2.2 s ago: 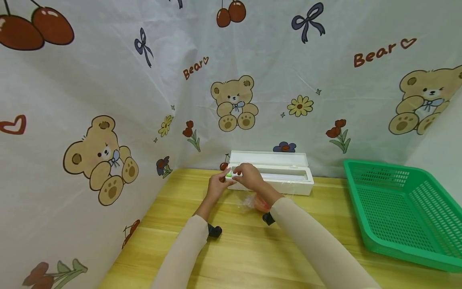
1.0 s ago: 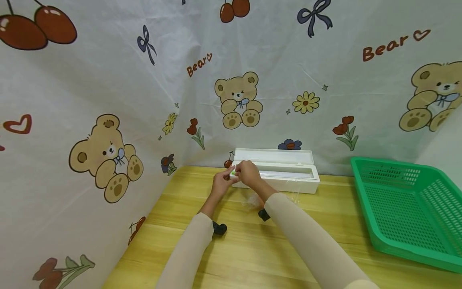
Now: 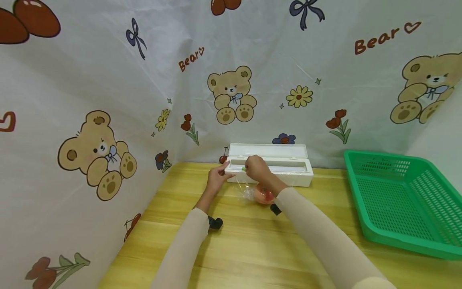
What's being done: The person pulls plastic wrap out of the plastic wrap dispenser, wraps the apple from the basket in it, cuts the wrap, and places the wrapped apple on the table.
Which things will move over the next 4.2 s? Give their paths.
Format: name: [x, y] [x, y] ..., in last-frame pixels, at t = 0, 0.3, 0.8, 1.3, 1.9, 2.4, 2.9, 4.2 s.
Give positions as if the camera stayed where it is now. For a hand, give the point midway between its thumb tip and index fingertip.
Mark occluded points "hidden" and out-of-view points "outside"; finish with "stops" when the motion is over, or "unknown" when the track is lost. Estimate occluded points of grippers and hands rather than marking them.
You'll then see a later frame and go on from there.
green slide cutter: [244, 169] [252, 169] [266, 171] [278, 171] [288, 171] [290, 171] stops
right hand: [254, 170] [263, 170] [278, 171] [288, 173] [293, 173] [296, 173] [296, 172] [300, 173]

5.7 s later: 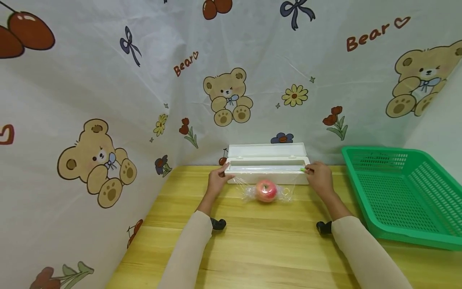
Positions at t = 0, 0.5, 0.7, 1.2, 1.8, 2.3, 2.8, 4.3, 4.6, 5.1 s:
left hand: [234, 169] [235, 169] [235, 168] [234, 169] [235, 169] [234, 169] [233, 170] [236, 191] [237, 193] [234, 188]
right hand: [310, 169] [307, 169] [307, 169] [314, 168] [312, 169] [309, 175] [303, 174] [306, 192] [307, 194] [312, 193]

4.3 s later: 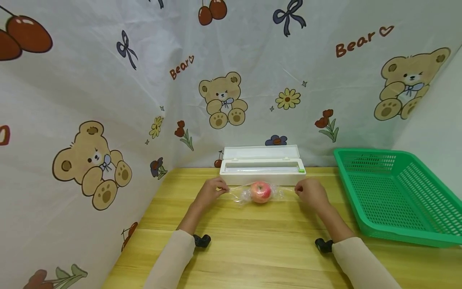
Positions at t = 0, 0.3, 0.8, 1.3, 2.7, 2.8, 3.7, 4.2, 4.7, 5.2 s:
left hand: [231, 192] [232, 194] [229, 189] [237, 176] [259, 189] [259, 190] [258, 193] [259, 192] stops
right hand: [300, 193] [301, 194] [305, 194] [289, 178] [264, 191] [265, 192] [267, 192] [266, 193] [266, 192] [270, 190]

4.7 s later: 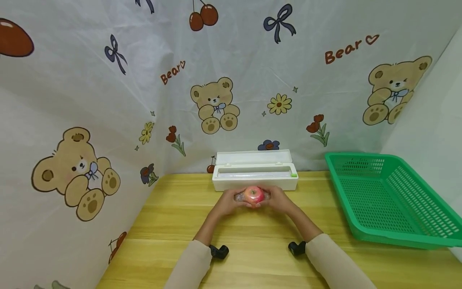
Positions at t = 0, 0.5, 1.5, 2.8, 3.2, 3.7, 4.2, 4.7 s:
red apple: [253, 196] [258, 193] stops
clear plastic wrap sheet: [253, 197] [257, 194] [262, 192] stops
left hand: [253, 197] [255, 195] [259, 190] [256, 181] [257, 182] [257, 184] [251, 180] [253, 182]
right hand: [259, 197] [263, 195] [269, 190] stops

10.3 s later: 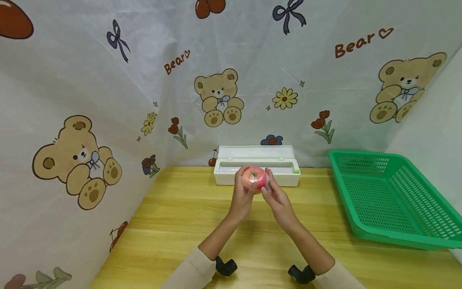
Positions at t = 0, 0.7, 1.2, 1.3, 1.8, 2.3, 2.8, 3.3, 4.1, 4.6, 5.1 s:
red apple: [255, 180] [259, 182] [255, 179] [255, 179] [260, 182] [258, 184] [263, 190] [263, 189] [260, 187] stops
clear plastic wrap sheet: [256, 181] [260, 182] [256, 181] [257, 182] [261, 185] [259, 186] [263, 191] [264, 191] [261, 189] stops
left hand: [257, 174] [262, 177] [257, 171] [256, 171] [262, 174] [262, 178] [267, 181] [268, 181] [265, 179] stops

